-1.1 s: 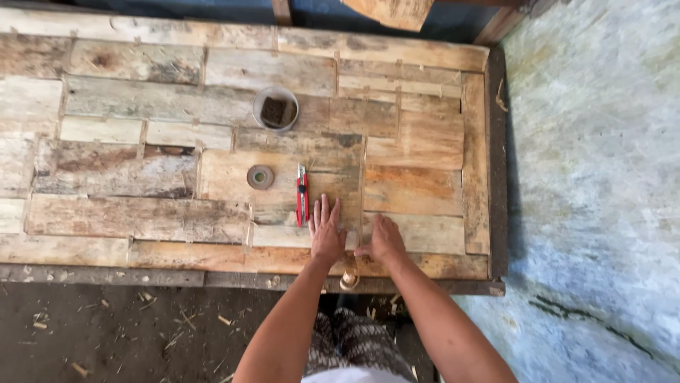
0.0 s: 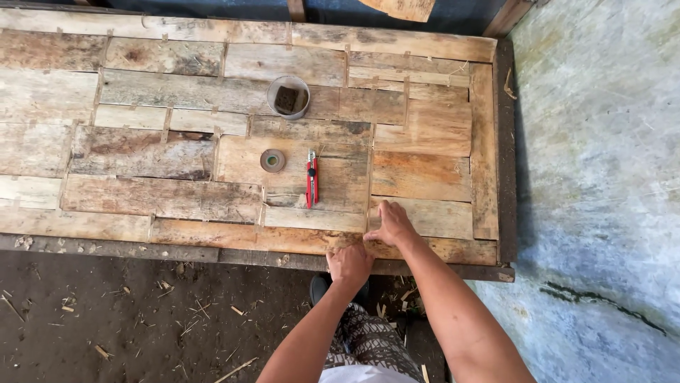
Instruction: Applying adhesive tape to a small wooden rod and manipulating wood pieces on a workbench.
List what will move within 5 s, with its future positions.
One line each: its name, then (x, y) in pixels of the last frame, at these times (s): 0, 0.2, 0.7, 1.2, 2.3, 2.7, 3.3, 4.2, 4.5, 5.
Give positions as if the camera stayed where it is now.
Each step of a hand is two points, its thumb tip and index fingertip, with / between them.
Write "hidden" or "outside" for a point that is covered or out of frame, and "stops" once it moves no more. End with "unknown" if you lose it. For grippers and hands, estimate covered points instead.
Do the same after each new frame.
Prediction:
red utility knife: (312, 179) (312, 179) (312, 179) (312, 179) (312, 179) (312, 179) (312, 179) (352, 148) (353, 136) (353, 136)
strip of brown tape: hidden hidden hidden (338, 224) (296, 207) (263, 196) (254, 195) (283, 146) (292, 130) (298, 116)
left hand: (372, 256)/(363, 260) (370, 256)/(364, 259) (399, 265)/(390, 264) (340, 224)/(339, 231) (300, 218)/(299, 220) (270, 199)/(269, 202) (258, 190)/(258, 191) (274, 152)/(278, 155) (283, 130)/(287, 134) (283, 119)/(286, 131)
right hand: (363, 239)/(382, 215) (362, 240)/(383, 206) (361, 239)/(381, 202) (363, 242)/(382, 198) (355, 217)/(377, 203) (313, 212)/(333, 204) (320, 196)/(327, 191) (341, 155)/(358, 147) (289, 127)/(292, 130) (302, 108)/(304, 113)

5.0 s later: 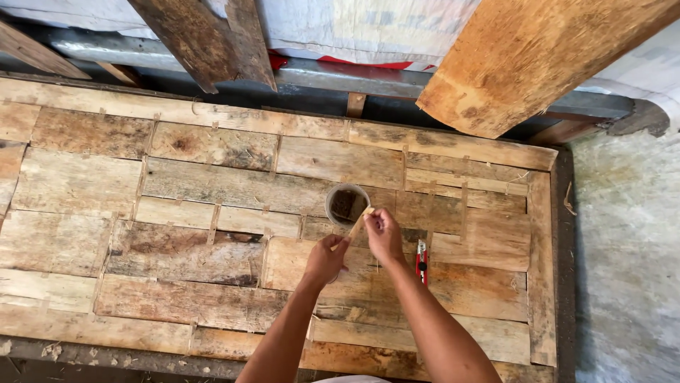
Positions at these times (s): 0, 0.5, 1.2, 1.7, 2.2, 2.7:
strip of brown tape: (357, 226) (354, 213) (354, 228) (363, 255) (358, 266) (356, 265)
left hand: (348, 238)/(346, 244) (349, 229)/(352, 240) (354, 242)/(353, 254) (357, 271)/(354, 283) (352, 285)/(350, 296) (354, 286)/(355, 295)
right hand: (363, 219)/(364, 223) (352, 209)/(365, 202) (356, 208)/(379, 196) (373, 232)/(374, 232) (363, 244)/(365, 247) (361, 245)/(365, 246)

